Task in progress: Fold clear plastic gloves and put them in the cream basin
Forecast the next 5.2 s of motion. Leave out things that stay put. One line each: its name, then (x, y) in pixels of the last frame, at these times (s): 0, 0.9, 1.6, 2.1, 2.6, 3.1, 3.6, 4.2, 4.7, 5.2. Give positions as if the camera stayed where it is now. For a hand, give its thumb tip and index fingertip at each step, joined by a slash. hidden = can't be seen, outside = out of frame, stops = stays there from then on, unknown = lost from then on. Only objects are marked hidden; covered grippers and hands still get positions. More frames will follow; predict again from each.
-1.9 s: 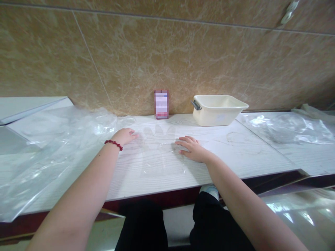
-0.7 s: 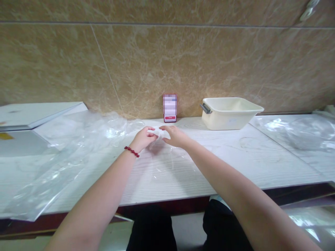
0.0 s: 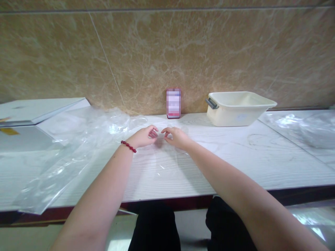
clear plastic glove: (169, 152) (171, 154) (171, 154) (171, 154) (171, 154) (172, 153) (172, 154) (176, 156) (174, 156) (174, 152)
left hand: (157, 139)/(159, 132) (157, 144)/(160, 136) (156, 147)/(159, 140) stops
right hand: (165, 138)/(161, 133) (169, 140)/(166, 141) (173, 141)/(168, 144) (177, 139)/(172, 142) (168, 145)/(167, 141) (173, 144)/(171, 139) (174, 144)/(172, 140) (174, 144)/(172, 140) (175, 146)/(172, 140) (175, 137)/(172, 132)

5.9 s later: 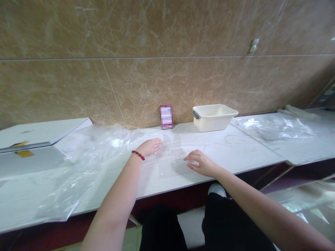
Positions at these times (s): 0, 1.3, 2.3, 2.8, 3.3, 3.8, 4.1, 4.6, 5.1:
clear plastic glove: (170, 159) (178, 164) (176, 166) (176, 165) (177, 164) (175, 163) (174, 157) (171, 152) (171, 148)
left hand: (162, 146)/(164, 143) (169, 178)/(170, 172) (167, 177)/(169, 172) (168, 175)/(169, 169) (166, 172)/(168, 168) (165, 168)/(167, 166) (164, 157)/(164, 156) (164, 147)/(164, 149) (162, 143)/(161, 144)
right hand: (188, 163)/(185, 160) (194, 169)/(191, 166) (187, 171)/(180, 167) (189, 168)/(183, 165) (191, 172)/(184, 169) (190, 165)/(183, 164) (185, 153)/(183, 154) (182, 146)/(182, 145) (179, 142)/(179, 142)

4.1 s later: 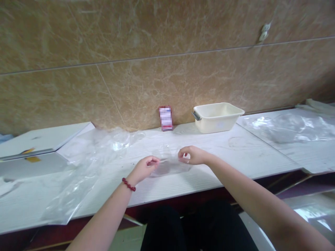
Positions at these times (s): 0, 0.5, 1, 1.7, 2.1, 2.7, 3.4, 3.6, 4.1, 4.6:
clear plastic glove: (170, 164) (168, 157) (168, 153) stops
left hand: (159, 164)/(160, 162) (161, 152)/(161, 153) (159, 149)/(159, 149) (161, 162)/(162, 160) (158, 161)/(157, 159) (153, 164)/(156, 158) (152, 156)/(153, 155) (154, 144)/(152, 146) (157, 148)/(156, 144) (161, 148)/(161, 144)
right hand: (181, 160)/(179, 160) (180, 150)/(180, 149) (177, 146)/(178, 146) (178, 146)/(179, 145) (178, 145)/(179, 144) (178, 144)/(179, 143) (177, 142)/(178, 142) (177, 142)/(178, 142) (177, 142)/(177, 139) (177, 143)/(176, 138)

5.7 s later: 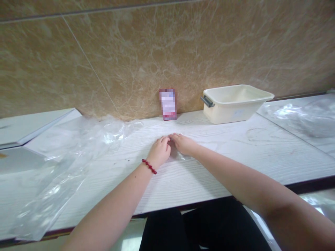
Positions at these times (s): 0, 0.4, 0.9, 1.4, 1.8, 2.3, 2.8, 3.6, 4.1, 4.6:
clear plastic glove: (174, 151) (174, 152) (170, 147) (168, 149) (170, 148) (178, 149) (178, 149) (175, 145) (169, 140) (167, 147)
left hand: (168, 145)/(172, 140) (168, 144)/(170, 135) (170, 146)/(165, 136) (159, 165)/(162, 139) (156, 164)/(159, 139) (184, 166)/(179, 144) (184, 166)/(178, 146) (174, 152)/(181, 148) (159, 135)/(165, 132) (160, 139)/(163, 132)
right hand: (175, 142)/(169, 137) (172, 142)/(168, 138) (172, 146)/(170, 136) (181, 160)/(171, 140) (191, 160)/(178, 138) (193, 160)/(190, 159) (191, 155)/(191, 157) (187, 140)/(182, 140) (184, 121)/(173, 133) (176, 140)/(174, 140)

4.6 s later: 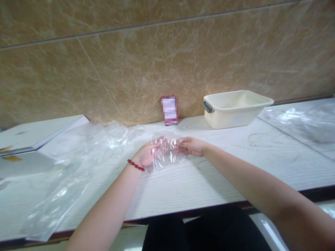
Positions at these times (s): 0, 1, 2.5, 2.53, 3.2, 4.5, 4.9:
clear plastic glove: (167, 152) (172, 150) (171, 144) stops
left hand: (161, 144)/(164, 137) (165, 151)/(165, 138) (160, 141)/(166, 138) (159, 140)/(166, 137) (161, 144)/(164, 137) (163, 152)/(166, 142) (160, 150)/(164, 139)
right hand: (177, 146)/(175, 145) (179, 143)/(180, 143) (179, 135)/(181, 131) (180, 134)/(182, 131) (176, 141)/(178, 143) (176, 141)/(180, 135) (178, 140)/(175, 136)

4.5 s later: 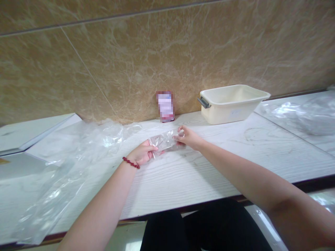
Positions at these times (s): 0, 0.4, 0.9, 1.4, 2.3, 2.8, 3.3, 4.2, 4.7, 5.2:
clear plastic glove: (166, 142) (164, 141) (164, 141) (164, 141) (167, 148) (164, 151) (163, 149) (173, 142) (170, 149) (171, 144)
left hand: (159, 150)/(162, 139) (156, 148)/(160, 136) (156, 144)/(161, 135) (157, 147)/(159, 134) (161, 154)/(166, 139) (162, 151)/(168, 140) (160, 155)/(166, 140) (177, 160)/(185, 151) (162, 141)/(162, 130) (165, 145)/(162, 129)
right hand: (172, 137)/(176, 132) (174, 137)/(171, 133) (174, 136)/(171, 136) (174, 139)/(169, 135) (173, 139)/(166, 137) (167, 148)/(163, 141) (167, 154)/(166, 141) (175, 138)/(174, 137) (172, 142)/(166, 137) (171, 138)/(169, 140)

